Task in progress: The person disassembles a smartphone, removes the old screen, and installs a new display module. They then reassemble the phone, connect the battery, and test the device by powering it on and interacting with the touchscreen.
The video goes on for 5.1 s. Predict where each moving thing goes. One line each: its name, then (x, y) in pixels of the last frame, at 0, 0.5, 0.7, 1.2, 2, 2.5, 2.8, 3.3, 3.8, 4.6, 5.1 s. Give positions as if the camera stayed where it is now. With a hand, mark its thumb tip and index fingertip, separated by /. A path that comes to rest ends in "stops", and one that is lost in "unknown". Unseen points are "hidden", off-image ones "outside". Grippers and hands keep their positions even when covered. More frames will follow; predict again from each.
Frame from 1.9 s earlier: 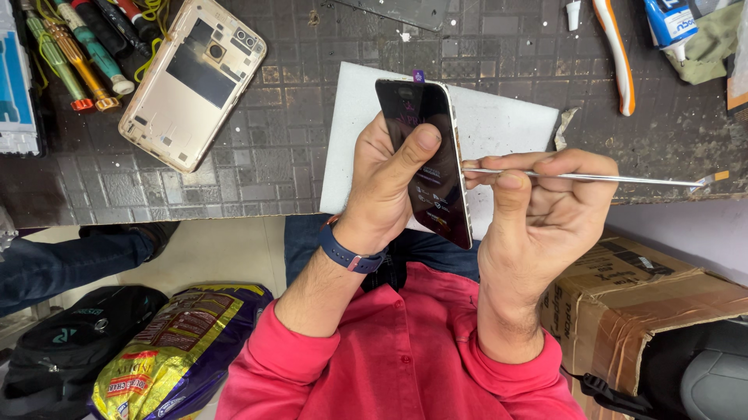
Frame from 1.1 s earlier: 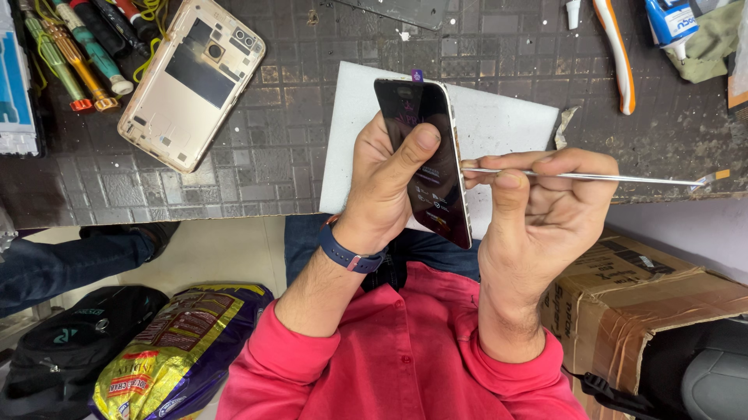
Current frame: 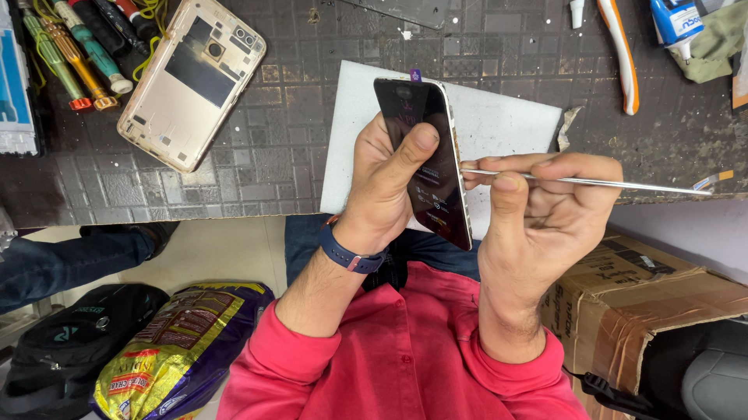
smartphone with black screen and open back: (425, 162) (426, 161) (422, 163) (365, 181) (310, 217) (352, 216) (369, 210) (328, 222) (343, 201) (412, 154) (417, 149)
metal tweezers: (584, 182) (587, 172) (593, 231) (545, 211) hidden hidden hidden hidden (610, 124) (594, 121) (383, 347)
white foam pad: (450, 147) (450, 147) (450, 147) (434, 150) (532, 223) (584, 262) (577, 292) (565, 342) (485, 90) (442, 89) (442, 89)
left hand: (423, 132)/(434, 122) (420, 130)/(434, 118) (410, 138)/(428, 135) (327, 172)/(345, 143) (282, 178)/(280, 193) (329, 207)/(323, 189) (329, 207)/(340, 178) (283, 215)/(302, 190) (288, 165)/(321, 149) (342, 70)/(453, 84) (358, 77)/(452, 90)
right hand: (506, 168)/(544, 173) (516, 165)/(548, 168) (563, 216)/(574, 210) (516, 218)/(526, 215) (620, 287)/(626, 280) (601, 287)/(610, 287) (598, 260)/(607, 260) (626, 332)/(623, 316) (577, 132)/(573, 124) (590, 146)/(587, 149) (399, 311)/(408, 286)

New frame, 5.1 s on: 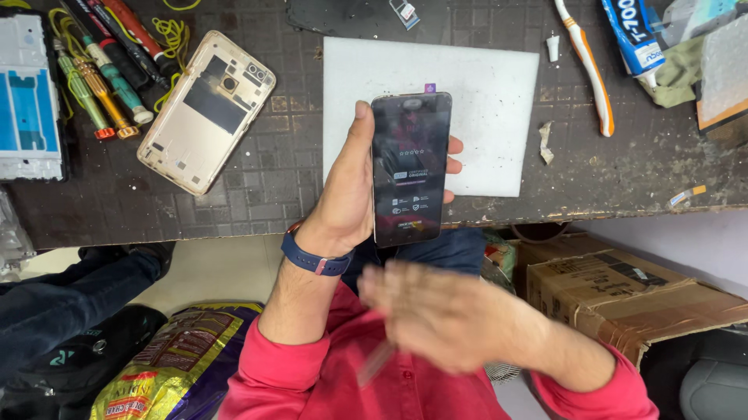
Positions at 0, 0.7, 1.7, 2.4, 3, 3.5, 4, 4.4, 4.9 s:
smartphone with black screen and open back: (410, 169) (408, 170) (407, 173) (404, 176) (402, 174) (403, 173) (404, 173) (424, 180) (410, 173)
metal tweezers: (383, 354) (416, 336) (482, 255) (603, 165) (458, 247) (549, 256) (497, 132) (493, 179) (502, 197)
white foam pad: (430, 114) (430, 114) (430, 114) (430, 114) (430, 114) (430, 114) (434, 119) (426, 145) (422, 145)
left hand: (356, 108)/(440, 117) (354, 106)/(437, 115) (351, 110)/(436, 120) (352, 116)/(434, 123) (349, 112)/(434, 120) (350, 110)/(436, 117) (348, 111)/(435, 114) (385, 124)/(459, 131) (383, 131)/(441, 126)
right hand: (398, 319)/(405, 295) (413, 304)/(407, 278) (465, 258)/(461, 261) (545, 168)/(504, 177) (477, 247)/(454, 243) (524, 261)/(498, 255) (491, 155)/(513, 124) (478, 184)/(501, 146) (476, 199)/(477, 187)

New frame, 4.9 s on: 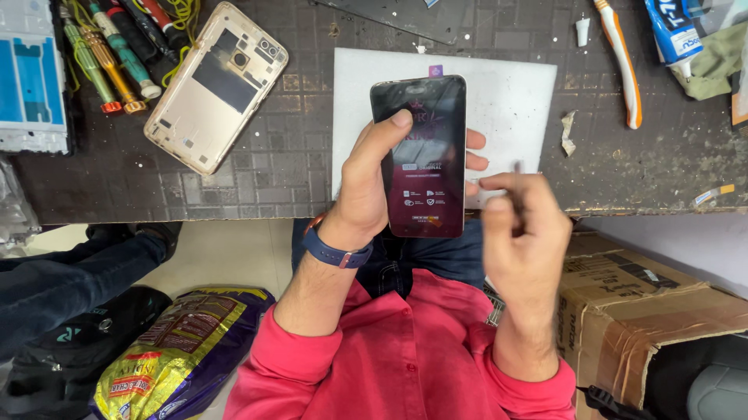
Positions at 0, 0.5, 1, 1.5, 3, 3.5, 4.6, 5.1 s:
smartphone with black screen and open back: (422, 157) (389, 204) (362, 235) (361, 241) (382, 268) (387, 271) (412, 160) (414, 169)
metal tweezers: (518, 187) (426, 306) (384, 371) (390, 375) (436, 395) (441, 396) hidden (552, 145)
left hand: (396, 112)/(457, 109) (337, 153)/(405, 160) (368, 200)/(370, 200) (376, 209)/(364, 207) (332, 269)/(385, 265) (328, 245)/(391, 271) (414, 130)/(426, 101) (433, 136)/(442, 134)
right hand: (490, 188)/(491, 175) (406, 245)/(429, 240) (389, 281)/(398, 295) (401, 286)/(402, 299) (427, 304)/(433, 318) (431, 304)/(440, 317) (527, 167)/(505, 165) (526, 170)/(512, 155)

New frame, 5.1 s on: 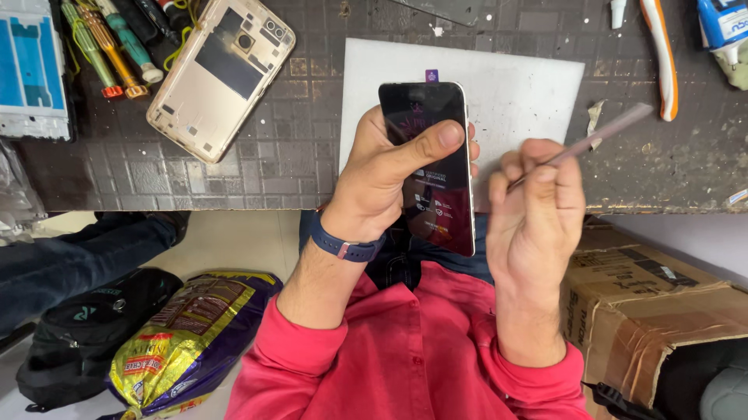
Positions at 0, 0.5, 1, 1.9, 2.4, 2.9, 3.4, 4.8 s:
metal tweezers: (579, 147) (555, 149) (560, 149) (561, 152) (559, 152) (555, 154) (555, 162) (561, 156)
right hand: (548, 172)/(534, 155) (547, 151)/(536, 142) (547, 152)/(539, 141) (542, 155)/(540, 146) (536, 156)/(538, 150) (532, 159)/(536, 152) (533, 164)/(540, 155) (534, 164)/(538, 157)

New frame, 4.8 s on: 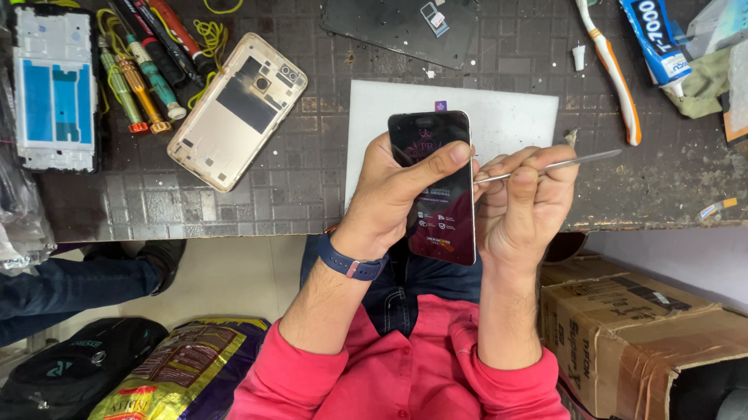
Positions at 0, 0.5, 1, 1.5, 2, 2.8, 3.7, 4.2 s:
smartphone with black screen and open back: (436, 187) (438, 189) (439, 172) (438, 168) (430, 169) (450, 138) (432, 138) (435, 138)
metal tweezers: (547, 167) (544, 167) (556, 159) (563, 169) (573, 147) (548, 140) (587, 184) (529, 215)
left hand: (463, 150)/(463, 159) (462, 151)/(464, 155) (460, 142)/(462, 133) (372, 100)/(449, 109) (354, 110)/(441, 113) (399, 118)/(459, 115) (425, 147)/(459, 106) (389, 117)/(461, 105)
right hand: (525, 174)/(527, 171) (538, 164)/(530, 161) (552, 159)/(542, 153) (568, 167)/(552, 160) (521, 172)/(521, 171) (478, 167)/(514, 172) (541, 185)/(546, 190) (491, 209)/(491, 205)

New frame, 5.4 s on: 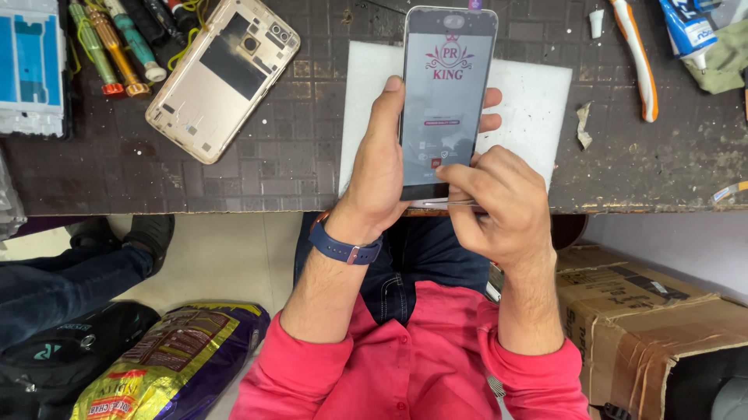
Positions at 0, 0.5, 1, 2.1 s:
metal tweezers: (450, 203) (451, 207) (455, 205) (487, 240)
right hand: (459, 185)/(449, 172) (458, 189)/(450, 179) (461, 189)/(453, 177) (485, 185)/(494, 182)

